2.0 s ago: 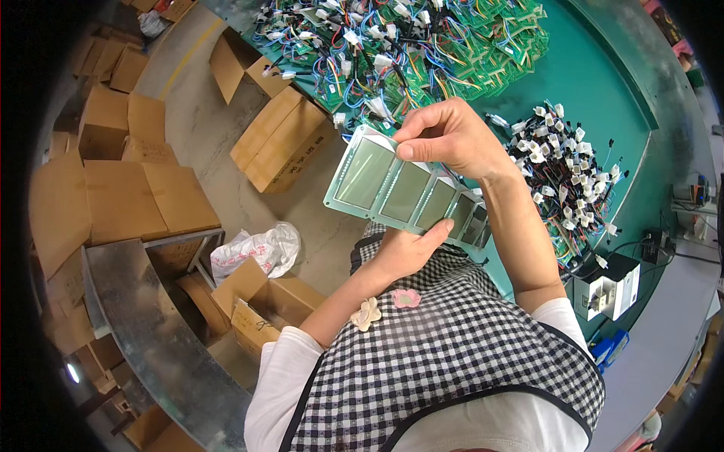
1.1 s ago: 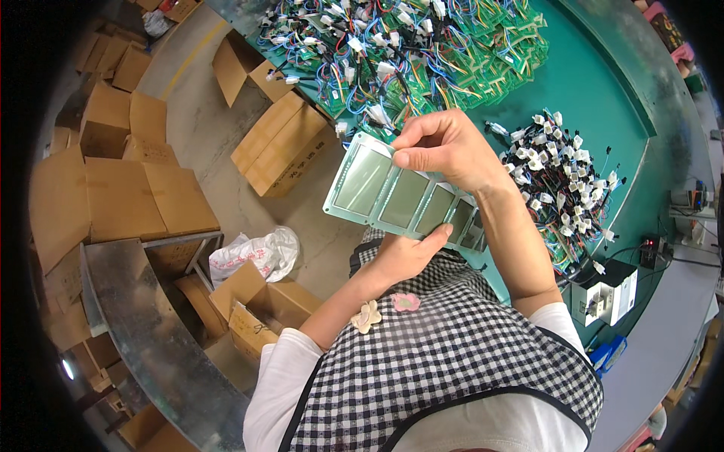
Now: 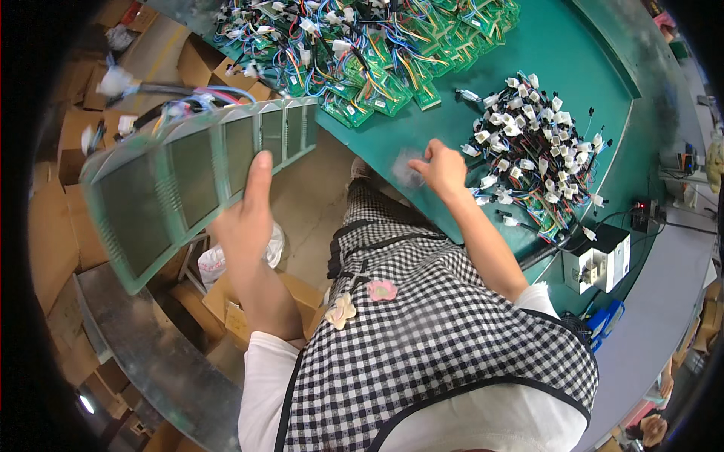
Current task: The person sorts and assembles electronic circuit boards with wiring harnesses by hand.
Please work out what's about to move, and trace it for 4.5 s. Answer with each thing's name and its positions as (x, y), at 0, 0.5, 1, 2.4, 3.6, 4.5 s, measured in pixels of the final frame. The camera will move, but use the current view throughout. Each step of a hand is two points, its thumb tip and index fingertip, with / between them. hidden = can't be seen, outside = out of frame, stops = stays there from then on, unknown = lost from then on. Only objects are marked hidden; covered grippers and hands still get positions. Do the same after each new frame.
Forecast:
green LCD circuit board strip with wires: (209, 169) (381, 125) (394, 146) (417, 55) outside outside
left hand: (262, 157)/(244, 141) (318, 135)/(258, 89) (349, 169)/(342, 147) (378, 68)/(380, 58) outside outside
right hand: (413, 162)/(432, 156) (487, 155)/(469, 103) (471, 122)/(477, 110) (474, 75)/(480, 54) outside (642, 179)/(645, 177)

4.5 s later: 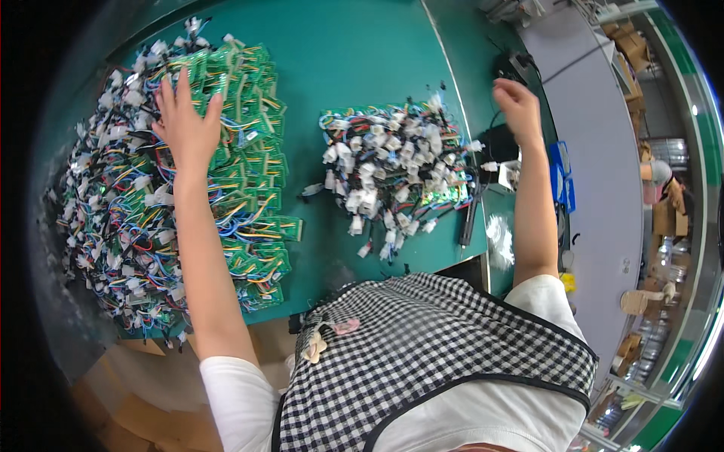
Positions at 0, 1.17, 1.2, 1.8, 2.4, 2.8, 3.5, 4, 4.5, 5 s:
green LCD circuit board strip with wires: hidden (465, 219) (466, 225) (462, 206) (350, 144) (249, 176) (292, 343) (291, 359) (280, 367) (278, 366)
left hand: (214, 93)/(184, 69) (410, 213)/(455, 210) (404, 212)/(452, 207) (447, 283)/(451, 253) (252, 358)/(241, 318) (247, 414)/(233, 337) (345, 323)/(315, 304) (339, 326)/(306, 311) (334, 335)/(303, 324) (323, 338)/(299, 327)
right hand: (496, 91)/(496, 83) (516, 308)/(511, 296) (518, 319)/(513, 307) (477, 205)/(431, 210) outside (199, 53)/(195, 64) (312, 312)/(280, 306) (317, 326)/(292, 318) (320, 355)/(316, 332) (310, 339)/(298, 328)

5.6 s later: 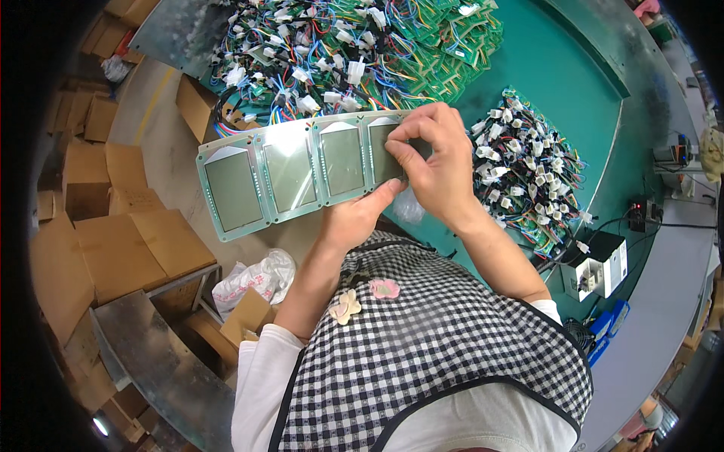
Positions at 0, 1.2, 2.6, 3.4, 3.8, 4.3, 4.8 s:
green LCD circuit board strip with wires: (337, 160) (310, 166) (315, 164) (317, 158) (320, 167) (321, 160) (302, 154)
left hand: (395, 183)/(390, 149) (359, 175)/(359, 145) (359, 177)/(362, 153) (338, 176)/(339, 143) (346, 186)/(344, 156) (340, 183)/(339, 147) (319, 174)/(321, 140)
right hand: (396, 150)/(396, 136) (415, 143)/(423, 118) (415, 173)/(426, 163) (418, 193)/(447, 170) (428, 171)/(439, 162) (438, 155)/(443, 132) (446, 160)/(442, 158)

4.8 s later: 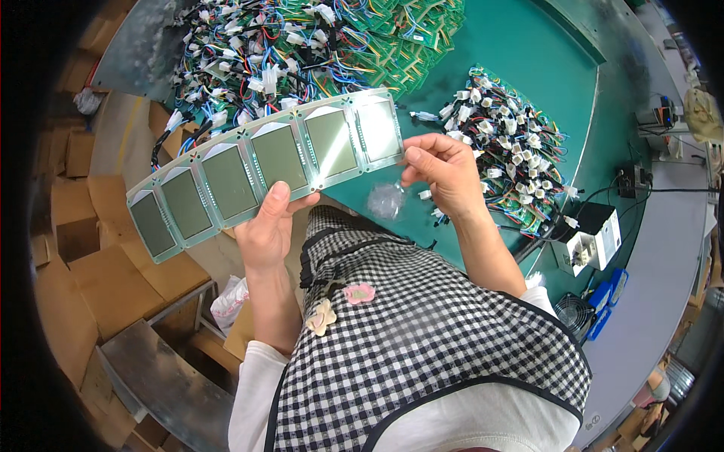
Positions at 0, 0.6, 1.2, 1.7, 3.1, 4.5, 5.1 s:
green LCD circuit board strip with wires: (258, 169) (257, 178) (257, 182) (294, 204) (312, 175) (311, 183) (314, 183)
left hand: (276, 187)/(275, 152) (277, 199)/(273, 157) (280, 203)/(276, 161) (329, 209)/(330, 178) (365, 202)/(348, 166) (375, 201)/(358, 165) (368, 196)/(346, 158)
right hand: (409, 153)/(406, 151) (415, 154)/(410, 148) (416, 152)/(412, 146) (387, 131)/(408, 130) (332, 218)/(348, 180) (322, 176)/(306, 146) (338, 174)/(331, 153)

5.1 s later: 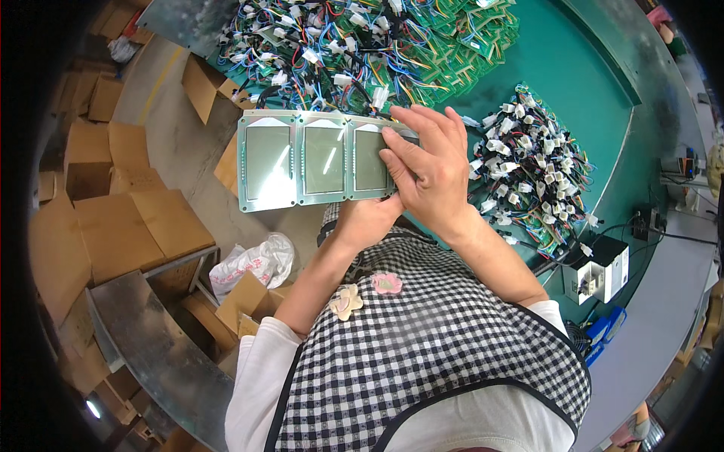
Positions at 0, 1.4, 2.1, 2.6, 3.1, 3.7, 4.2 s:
green LCD circuit board strip with wires: (362, 159) (357, 164) (368, 168) (337, 147) (366, 157) (384, 161) (304, 100)
right hand: (389, 155)/(387, 133) (356, 170)/(357, 119) (353, 174)/(342, 150) (417, 221)/(422, 218) (385, 169)/(390, 119) (345, 220)/(347, 212) (461, 173)/(464, 157)

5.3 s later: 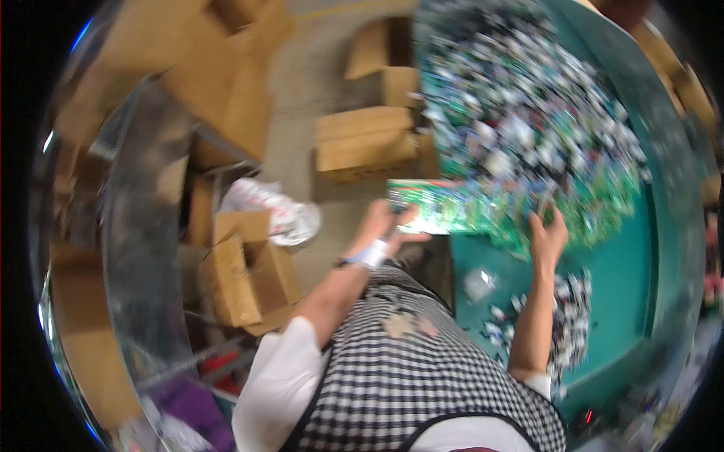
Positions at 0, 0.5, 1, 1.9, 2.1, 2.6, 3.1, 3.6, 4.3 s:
green LCD circuit board strip with wires: (469, 209) (484, 224) (499, 222) (553, 213) (560, 206) (604, 164) (613, 186) stops
green LCD circuit board strip with wires: hidden hidden hidden hidden hidden hidden (610, 286) (580, 315) (578, 332)
left hand: (417, 206)/(421, 201) (452, 211)/(453, 204) (472, 211)/(473, 204) (539, 199)/(541, 195) (551, 208)/(550, 202) (598, 166)/(600, 176) (619, 205)/(629, 187) (606, 199)/(624, 179) (512, 308)/(520, 300)
right hand: (534, 214)/(543, 204) (530, 243)/(547, 232) (526, 235)/(549, 222) (578, 213)/(589, 198) (567, 210)/(587, 200) (610, 169)/(627, 148) (648, 272)/(656, 273) (565, 362)/(577, 359) (553, 372)/(559, 366)

